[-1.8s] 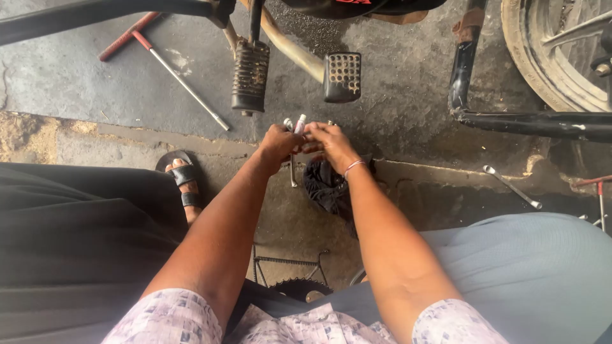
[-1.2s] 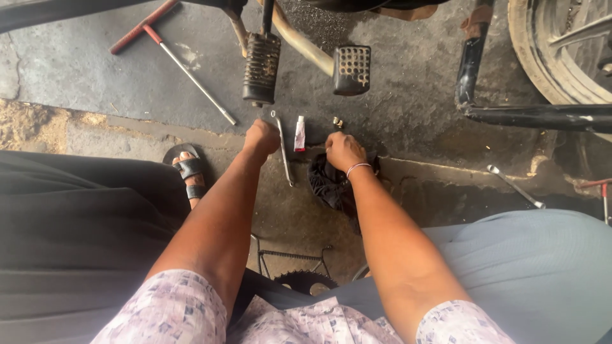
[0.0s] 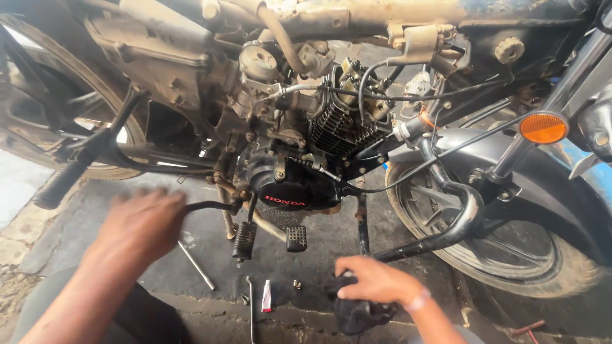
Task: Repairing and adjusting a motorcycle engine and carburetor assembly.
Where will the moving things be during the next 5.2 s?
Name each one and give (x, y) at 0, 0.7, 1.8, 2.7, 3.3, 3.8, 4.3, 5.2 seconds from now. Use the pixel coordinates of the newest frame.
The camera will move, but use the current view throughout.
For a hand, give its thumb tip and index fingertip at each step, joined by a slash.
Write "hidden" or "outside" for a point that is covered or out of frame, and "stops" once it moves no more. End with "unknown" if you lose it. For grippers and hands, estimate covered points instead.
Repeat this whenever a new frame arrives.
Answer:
black patterned cloth rag: (361, 308) (307, 210) (262, 153) (292, 183) (258, 171) (267, 170) (297, 194) hidden
left hand: (173, 211)/(178, 206) (277, 150)/(273, 137) (287, 127)/(283, 118) (288, 126)/(282, 117) (289, 143)/(288, 140) (279, 125)/(277, 125) (305, 153)/(305, 151) (301, 222)/(300, 211)
right hand: (343, 298)/(342, 280) (373, 151)/(373, 147) (287, 123)/(304, 86) (315, 175)/(324, 170) (293, 145)/(295, 137) (299, 121)/(302, 100) (298, 119)/(299, 102) (296, 148)/(300, 114)

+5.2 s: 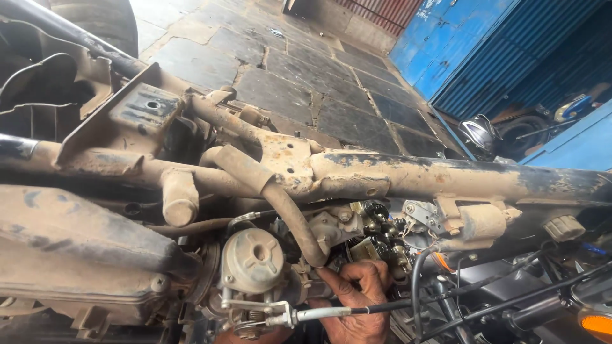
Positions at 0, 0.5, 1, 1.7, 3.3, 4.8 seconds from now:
right hand: (307, 309)/(318, 269) (300, 297)/(318, 260) (305, 299)/(314, 266) outside unknown

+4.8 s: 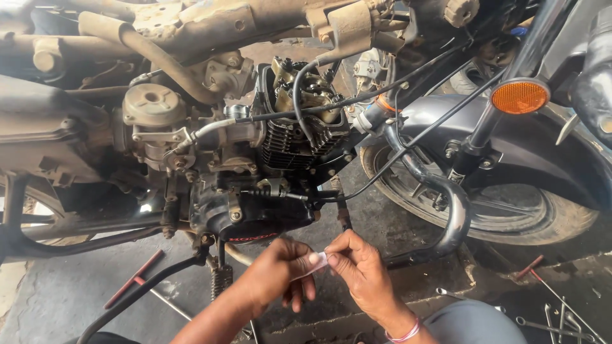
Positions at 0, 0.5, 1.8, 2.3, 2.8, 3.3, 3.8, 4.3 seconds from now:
small white and red sealant tube: (312, 264) (316, 257) (309, 243) (310, 242) (309, 244) (309, 260) (312, 264) (317, 263)
small white tube cap: (325, 257) (332, 254) (335, 262) (335, 262) (342, 248) (329, 258) (328, 262) (333, 261)
left hand: (320, 257)/(319, 275) (320, 257)/(316, 271) (313, 248)/(314, 256) (312, 247)/(313, 255) (312, 250)/(313, 257) (303, 266)/(304, 270) (300, 273)/(303, 271) (309, 271)/(310, 273)
right hand: (329, 251)/(329, 256) (336, 253)/(331, 252) (339, 262)/(327, 237) (337, 264)/(326, 236) (341, 256)/(338, 224) (329, 263)/(334, 228) (331, 255)/(326, 232) (335, 263)/(341, 243)

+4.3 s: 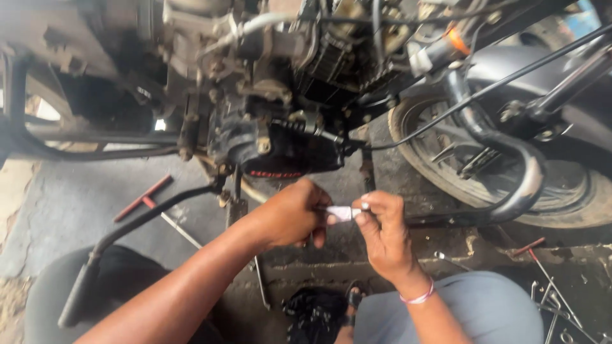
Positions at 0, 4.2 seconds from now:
small white and red sealant tube: (338, 213) (303, 250)
left hand: (328, 220)/(329, 222) (253, 82)/(243, 71)

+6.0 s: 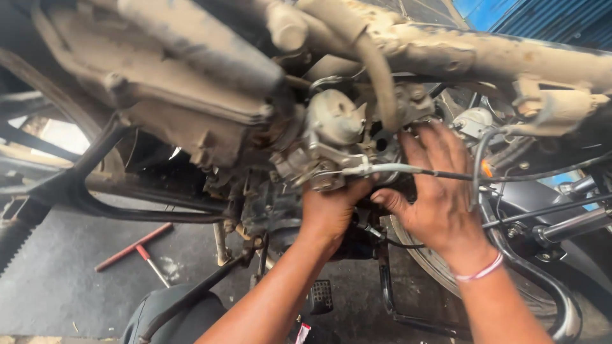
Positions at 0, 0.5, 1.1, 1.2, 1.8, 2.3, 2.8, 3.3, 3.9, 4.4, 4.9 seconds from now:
left hand: (374, 179)/(361, 162) (370, 179)/(356, 164) (367, 179)/(355, 161) (368, 179)/(355, 161) (350, 182)/(347, 166) (346, 185)/(345, 169) (347, 185)/(345, 171) (346, 186)/(346, 171) (351, 184)/(345, 164) (351, 186)/(347, 166) (368, 169)/(354, 151)
right hand: (369, 198)/(403, 133) (354, 206)/(382, 136) (349, 202)/(379, 134) (349, 201)/(380, 134) (355, 200)/(376, 135) (357, 200)/(376, 144) (360, 205)/(379, 145) (362, 202)/(381, 133) (368, 193)/(381, 130) (372, 193)/(387, 136) (370, 188)/(382, 130)

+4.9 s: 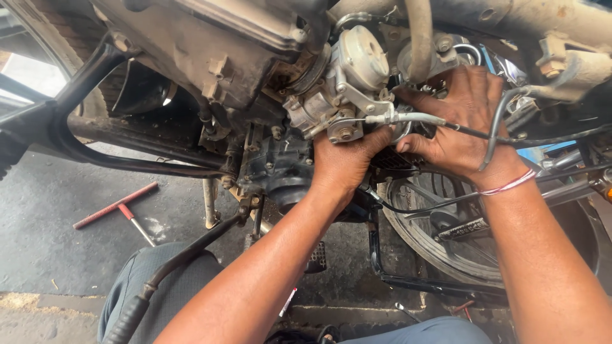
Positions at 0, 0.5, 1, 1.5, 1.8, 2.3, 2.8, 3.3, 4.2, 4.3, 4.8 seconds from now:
left hand: (390, 131)/(375, 113) (385, 133)/(372, 113) (387, 137)/(375, 117) (388, 136)/(379, 126) (387, 137)/(379, 130) (388, 136)/(377, 125) (390, 137)/(377, 122) (390, 138)/(380, 124) (389, 138)/(378, 124) (389, 138)/(377, 124) (359, 146)/(354, 135)
right hand: (393, 150)/(403, 93) (391, 153)/(399, 102) (393, 152)/(400, 110) (381, 160)/(393, 114) (375, 155)/(392, 107) (381, 154)/(398, 89) (390, 155)/(402, 111) (386, 156)/(397, 111) (392, 157)/(411, 101) (395, 156)/(418, 109) (394, 173)/(437, 137)

